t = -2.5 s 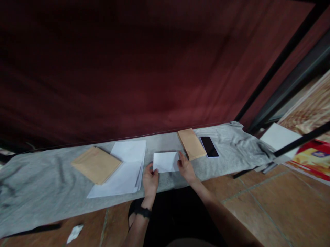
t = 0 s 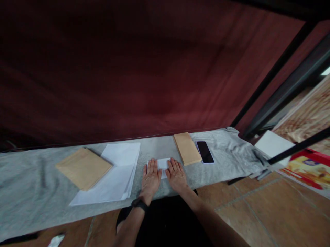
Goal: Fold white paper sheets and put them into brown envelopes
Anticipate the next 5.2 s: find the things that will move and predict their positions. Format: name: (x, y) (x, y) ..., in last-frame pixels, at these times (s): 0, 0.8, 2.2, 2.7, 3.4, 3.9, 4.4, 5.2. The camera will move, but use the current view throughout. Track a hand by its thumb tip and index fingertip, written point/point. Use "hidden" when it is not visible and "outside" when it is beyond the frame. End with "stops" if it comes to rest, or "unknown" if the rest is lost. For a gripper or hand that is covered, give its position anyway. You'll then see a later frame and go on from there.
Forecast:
left hand: (159, 171)/(156, 162) (161, 173)/(158, 163) (150, 175)/(146, 166) (153, 174)/(146, 165) (158, 172)/(155, 167) (155, 176)/(151, 165) (150, 171)/(149, 161) (165, 183)/(165, 171)
right hand: (167, 171)/(168, 161) (172, 172)/(172, 162) (167, 178)/(169, 166) (165, 180)/(166, 168) (172, 166)/(167, 165) (177, 168)/(176, 164) (175, 173)/(176, 175) (178, 174)/(178, 170)

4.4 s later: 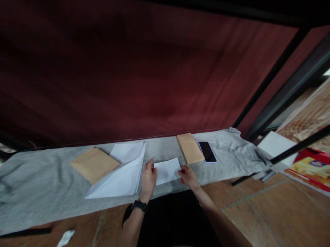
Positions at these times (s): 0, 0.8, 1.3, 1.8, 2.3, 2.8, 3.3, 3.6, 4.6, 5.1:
left hand: (155, 169)/(154, 159) (169, 180)/(169, 169) (167, 182)/(168, 171) (170, 185)/(168, 172) (169, 190)/(163, 174) (168, 180)/(163, 169) (168, 177)/(164, 166) (164, 177)/(163, 166) (140, 193)/(140, 181) (107, 180)/(97, 177)
right hand: (178, 172)/(180, 173) (182, 173)/(181, 168) (169, 176)/(168, 168) (171, 176)/(171, 166) (176, 178)/(177, 166) (175, 177)/(177, 166) (174, 174)/(174, 164) (168, 174)/(166, 166) (167, 178)/(171, 164) (167, 179)/(170, 165)

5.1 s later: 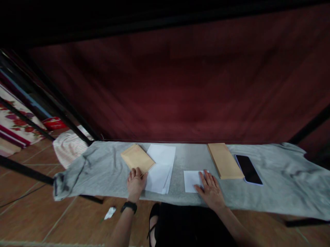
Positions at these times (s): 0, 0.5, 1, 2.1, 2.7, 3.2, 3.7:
folded white paper: (195, 181) (194, 181) (195, 181) (196, 180) (208, 177) stops
brown envelope: (138, 158) (136, 158) (135, 158) (169, 172) (176, 178) (182, 180) (188, 189)
left hand: (144, 173)/(138, 169) (138, 177)/(141, 173) (138, 174)/(143, 166) (179, 189)/(186, 180) (187, 199)/(195, 190) (191, 203)/(195, 183) (192, 206)/(199, 180)
right hand: (196, 186)/(200, 173) (197, 186)/(200, 173) (197, 186)/(200, 173) (200, 183)/(200, 173) (193, 183)/(191, 181) (199, 183)/(196, 179) (208, 192)/(202, 185)

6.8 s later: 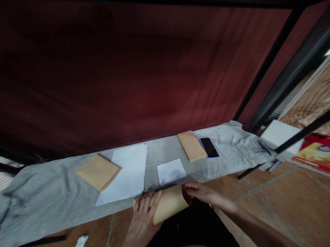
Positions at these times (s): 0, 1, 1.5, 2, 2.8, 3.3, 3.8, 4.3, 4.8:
folded white paper: (171, 172) (172, 168) (174, 175) (175, 178) (176, 175) (178, 175) (182, 173) hidden hidden
brown envelope: (162, 204) (144, 201) (144, 201) (149, 198) (158, 193) (159, 192) (159, 187) (163, 164) (164, 163)
left hand: (154, 215)/(160, 193) (142, 213)/(138, 192) (142, 212)/(137, 191) (145, 211)/(142, 189) (154, 206)/(151, 184) (155, 205)/(153, 183) (153, 198)/(155, 177) (166, 183)/(159, 178) (178, 180)/(175, 178)
right hand: (186, 186)/(182, 190) (183, 167)/(182, 167) (184, 169)/(185, 171) (182, 174)/(185, 177) (175, 181)/(174, 187) (177, 182)/(175, 181) (177, 179)/(178, 178) (179, 170)/(179, 172) (178, 171)/(179, 172)

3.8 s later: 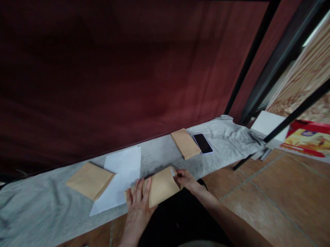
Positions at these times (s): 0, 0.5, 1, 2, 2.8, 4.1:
brown envelope: (155, 189) (157, 166) (158, 164) stops
left hand: (149, 200)/(149, 180) (161, 184)/(155, 180) (173, 179)/(170, 178) (159, 178)/(159, 178) (162, 152)/(161, 145) (168, 186)/(168, 174)
right hand: (172, 179)/(173, 178) (174, 170)/(174, 171) (173, 171)/(174, 171) (179, 170)/(178, 165) (170, 180)/(165, 174) (172, 181)/(166, 175)

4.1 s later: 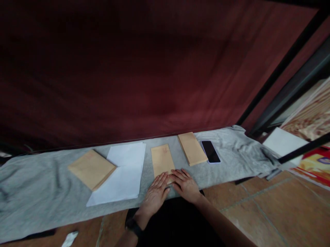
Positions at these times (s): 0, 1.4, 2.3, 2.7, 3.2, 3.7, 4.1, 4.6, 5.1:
left hand: (169, 190)/(170, 176) (161, 185)/(165, 179) (171, 195)/(172, 181) (163, 197)/(163, 183) (162, 198)/(163, 183) (162, 197)/(163, 182) (172, 191)/(174, 177) (164, 193)/(163, 179) (163, 194)/(164, 180)
right hand: (174, 185)/(169, 177) (166, 197)/(163, 185) (177, 189)/(171, 180) (175, 189)/(171, 179) (166, 195)/(163, 184) (178, 189)/(173, 179) (178, 188)/(173, 179) (177, 188)/(173, 179) (166, 192)/(163, 180)

